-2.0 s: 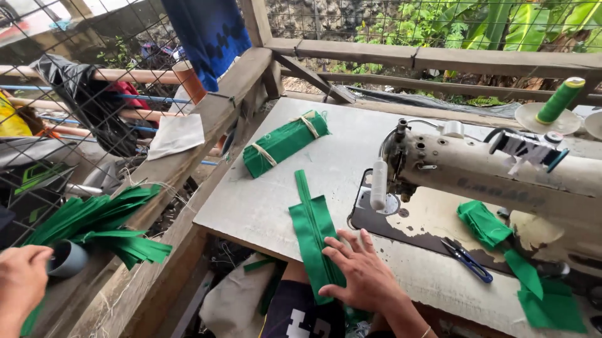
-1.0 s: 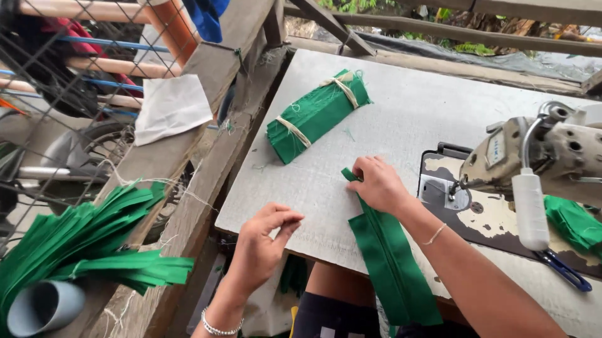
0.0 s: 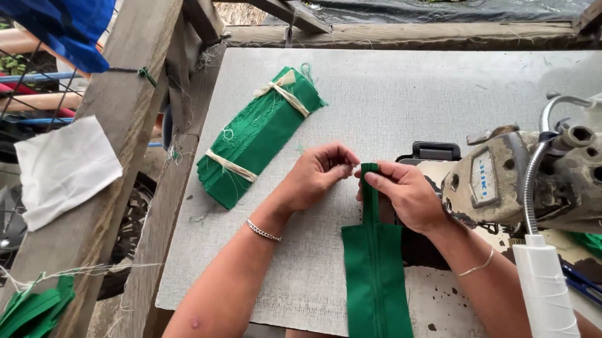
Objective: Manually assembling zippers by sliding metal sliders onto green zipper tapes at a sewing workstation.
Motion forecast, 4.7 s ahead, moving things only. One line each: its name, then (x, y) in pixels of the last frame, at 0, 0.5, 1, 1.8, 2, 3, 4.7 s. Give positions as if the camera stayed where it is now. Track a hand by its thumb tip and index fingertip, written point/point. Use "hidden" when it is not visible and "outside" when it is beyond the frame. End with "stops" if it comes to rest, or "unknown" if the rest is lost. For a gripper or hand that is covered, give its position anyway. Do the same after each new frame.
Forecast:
green zipper tape with fabric panels: (374, 261) (385, 257) (387, 254) (383, 259) (384, 258) hidden hidden
right hand: (365, 176)/(355, 175) (371, 170)/(367, 181) (374, 172)/(370, 172) (375, 175)/(368, 180) (374, 176)/(367, 179) unknown

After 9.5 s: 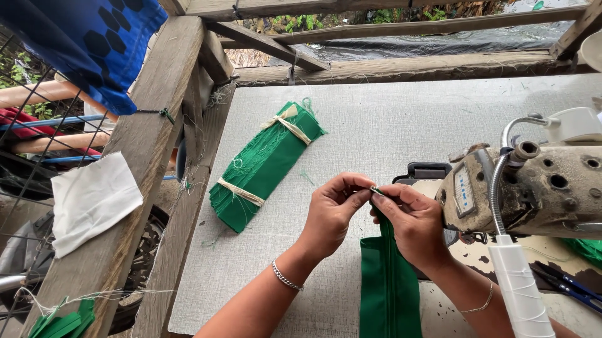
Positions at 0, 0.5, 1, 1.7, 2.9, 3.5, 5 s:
small metal zipper slider: (373, 190) (375, 196) (376, 197) (368, 196) (374, 201) (366, 198) (370, 202)

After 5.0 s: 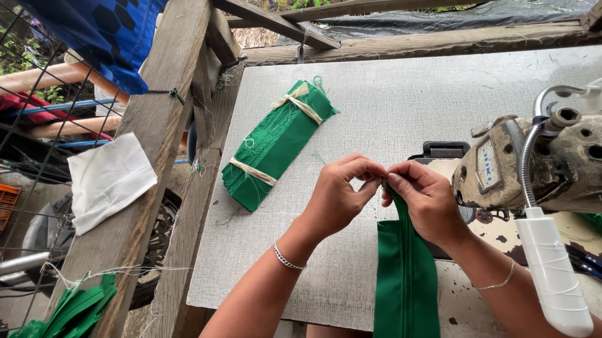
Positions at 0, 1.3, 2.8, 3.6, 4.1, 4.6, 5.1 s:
green zipper tape with fabric panels: (406, 258) (403, 261) (328, 199) (349, 227) (351, 226) (351, 232) (350, 232)
small metal zipper slider: (384, 180) (380, 184) (335, 292) (379, 335) (379, 337) outside outside
left hand: (380, 180)/(387, 174) (374, 181)/(384, 179) (323, 291)/(332, 283) outside/(380, 332) outside outside outside
right hand: (390, 176)/(381, 174) (386, 181)/(379, 182) (368, 221)/(339, 214) outside/(378, 333) (388, 330)/outside (385, 332)/outside (385, 332)/outside

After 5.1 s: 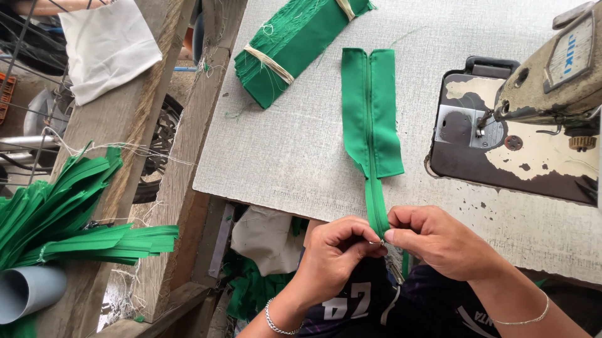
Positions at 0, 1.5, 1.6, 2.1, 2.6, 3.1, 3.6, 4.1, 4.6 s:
green zipper tape with fabric panels: (371, 136) (373, 133) (374, 133) (378, 138) (377, 134) (379, 135) (427, 114) (444, 92) (446, 89)
small metal zipper slider: (378, 242) (374, 233) (376, 234) (376, 232) (382, 234) (382, 229) (480, 183) (517, 132) (533, 130)
left hand: (376, 243)/(377, 246) (369, 234)/(367, 233) (371, 234)/(370, 236) (369, 233)/(372, 234) (375, 237)/(377, 236) (378, 235)/(370, 230) (479, 193)/(472, 176) (517, 152)/(495, 135) (529, 147)/(505, 130)
right hand: (386, 234)/(402, 245) (384, 231)/(396, 246) (386, 232)/(393, 246) (383, 240)/(395, 253) (392, 231)/(395, 243) (391, 235)/(395, 246) (479, 200)/(480, 198) (507, 156)/(503, 156) (511, 149)/(506, 149)

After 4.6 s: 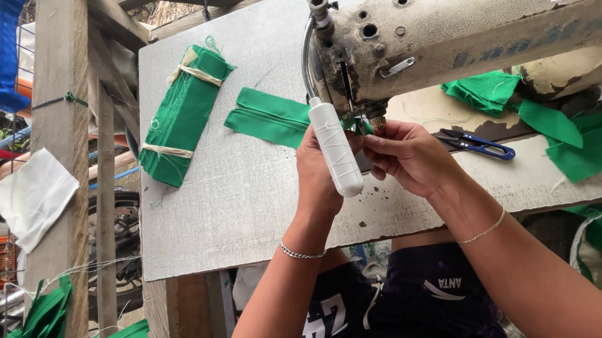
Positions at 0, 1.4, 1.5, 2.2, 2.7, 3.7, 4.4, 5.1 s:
left hand: (362, 141)/(341, 134) (360, 137)/(343, 135) (365, 141)/(345, 136) (361, 136)/(359, 140) (359, 143)/(358, 152) (366, 152)/(360, 150) (360, 138)/(358, 147) (374, 158)/(363, 152)
right hand: (368, 140)/(366, 142) (369, 135)/(371, 133) (368, 135)/(371, 132) (374, 134)/(373, 136) (373, 134)/(371, 138) (375, 135)/(371, 136) (375, 133)/(372, 135) (376, 135)/(376, 134)

